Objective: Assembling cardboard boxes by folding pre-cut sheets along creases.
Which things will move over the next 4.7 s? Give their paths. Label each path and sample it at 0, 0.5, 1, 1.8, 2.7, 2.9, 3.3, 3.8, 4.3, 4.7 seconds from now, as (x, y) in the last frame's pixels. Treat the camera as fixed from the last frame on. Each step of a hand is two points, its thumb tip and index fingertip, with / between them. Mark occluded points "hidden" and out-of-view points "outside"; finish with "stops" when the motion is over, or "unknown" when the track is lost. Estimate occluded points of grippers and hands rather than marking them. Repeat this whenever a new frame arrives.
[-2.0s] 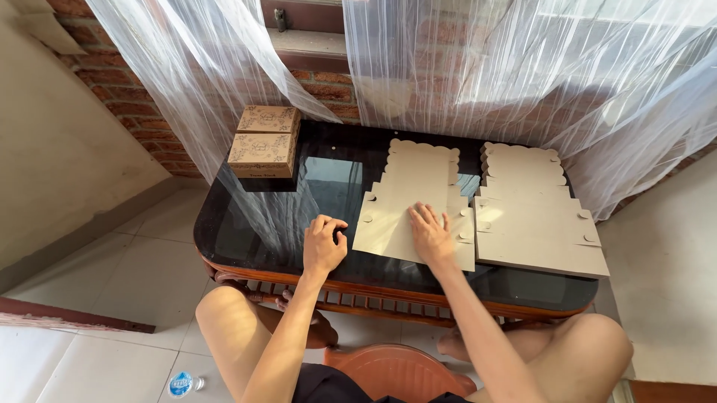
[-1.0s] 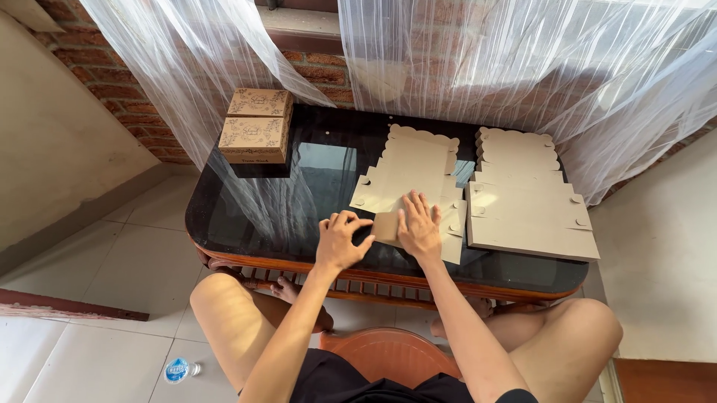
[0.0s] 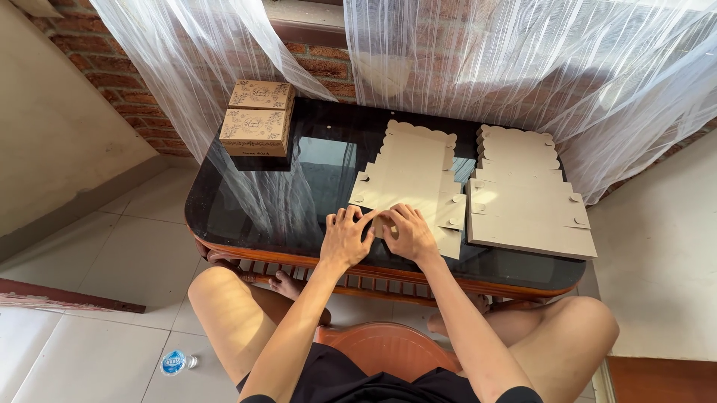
left hand: (371, 230)/(376, 214) (373, 238)/(367, 243) (362, 216)/(342, 201) (361, 213)/(346, 202) (354, 201)/(342, 202) (355, 203)/(346, 200) (354, 201)/(345, 201) (360, 200)/(360, 184) (366, 198)/(348, 186) (363, 199)/(349, 187)

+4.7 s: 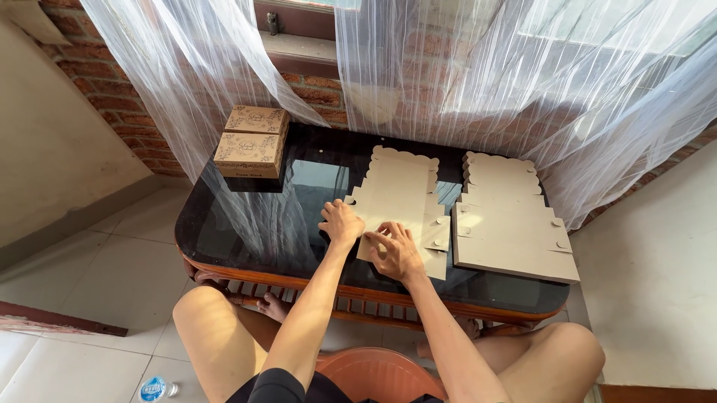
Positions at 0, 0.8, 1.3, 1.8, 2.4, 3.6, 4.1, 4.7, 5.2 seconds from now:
flat pre-cut cardboard box sheet with scalloped edge: (397, 210) (397, 209) (398, 209) (399, 208) (398, 208) (398, 208) (398, 214) (393, 227) (394, 229)
left hand: (354, 220)/(340, 208) (359, 214)/(348, 193) (384, 205)/(377, 203) (376, 227)/(383, 213) (373, 229)/(380, 207) (367, 268)/(370, 247) (361, 254)/(351, 238) (369, 235)/(364, 219) (368, 235)/(367, 214)
right hand: (372, 251)/(367, 235) (372, 249)/(367, 233) (373, 248)/(375, 242) (384, 242)/(382, 222) (385, 245)/(384, 213) (378, 231)/(381, 210) (378, 237)/(380, 216) (375, 258)/(375, 234) (377, 255)/(376, 225)

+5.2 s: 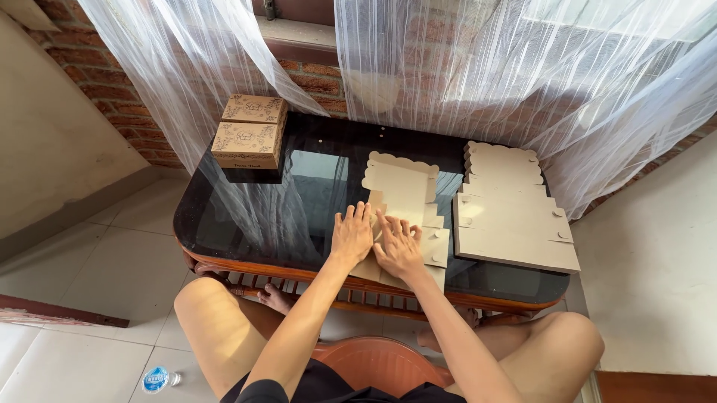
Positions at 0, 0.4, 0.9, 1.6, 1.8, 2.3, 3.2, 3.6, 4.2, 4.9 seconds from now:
left hand: (368, 227)/(368, 206) (372, 221)/(371, 195) (368, 215)/(363, 193) (367, 211)/(369, 198) (368, 211)/(368, 198) (366, 209)/(367, 191) (372, 190)/(355, 164) (372, 190)/(363, 166) (373, 192)/(368, 171) (370, 230)/(364, 216)
right hand: (377, 247)/(377, 217) (374, 247)/(375, 216) (379, 255)/(375, 222) (383, 249)/(373, 227) (380, 233)/(375, 205) (378, 228)/(371, 202) (374, 228)/(373, 204) (374, 228)/(373, 202) (373, 228)/(374, 207) (390, 218)/(383, 203)

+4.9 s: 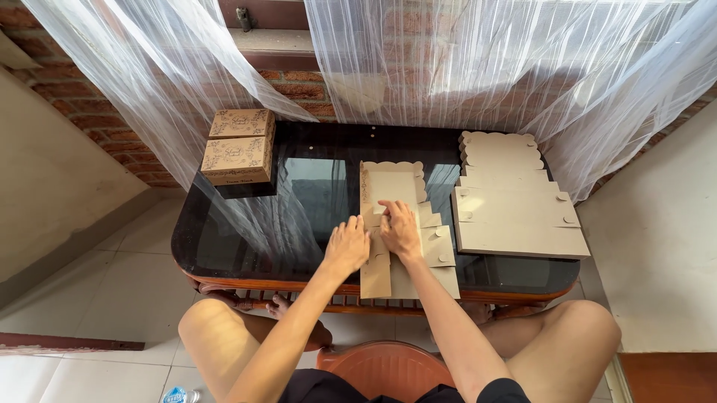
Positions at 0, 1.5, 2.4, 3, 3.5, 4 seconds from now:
flat pre-cut cardboard box sheet with scalloped edge: (394, 228) (394, 227) (391, 226) (388, 226) (388, 225) (384, 211)
left hand: (367, 233)/(360, 219) (392, 265)/(380, 240) (387, 225)/(375, 201) (381, 221)/(373, 199) (382, 221)/(374, 199) (377, 206)/(370, 187)
right hand: (386, 218)/(378, 204) (408, 203)/(400, 194) (395, 211)/(389, 200) (393, 229)/(402, 204) (400, 247)/(410, 218) (400, 274)/(410, 231)

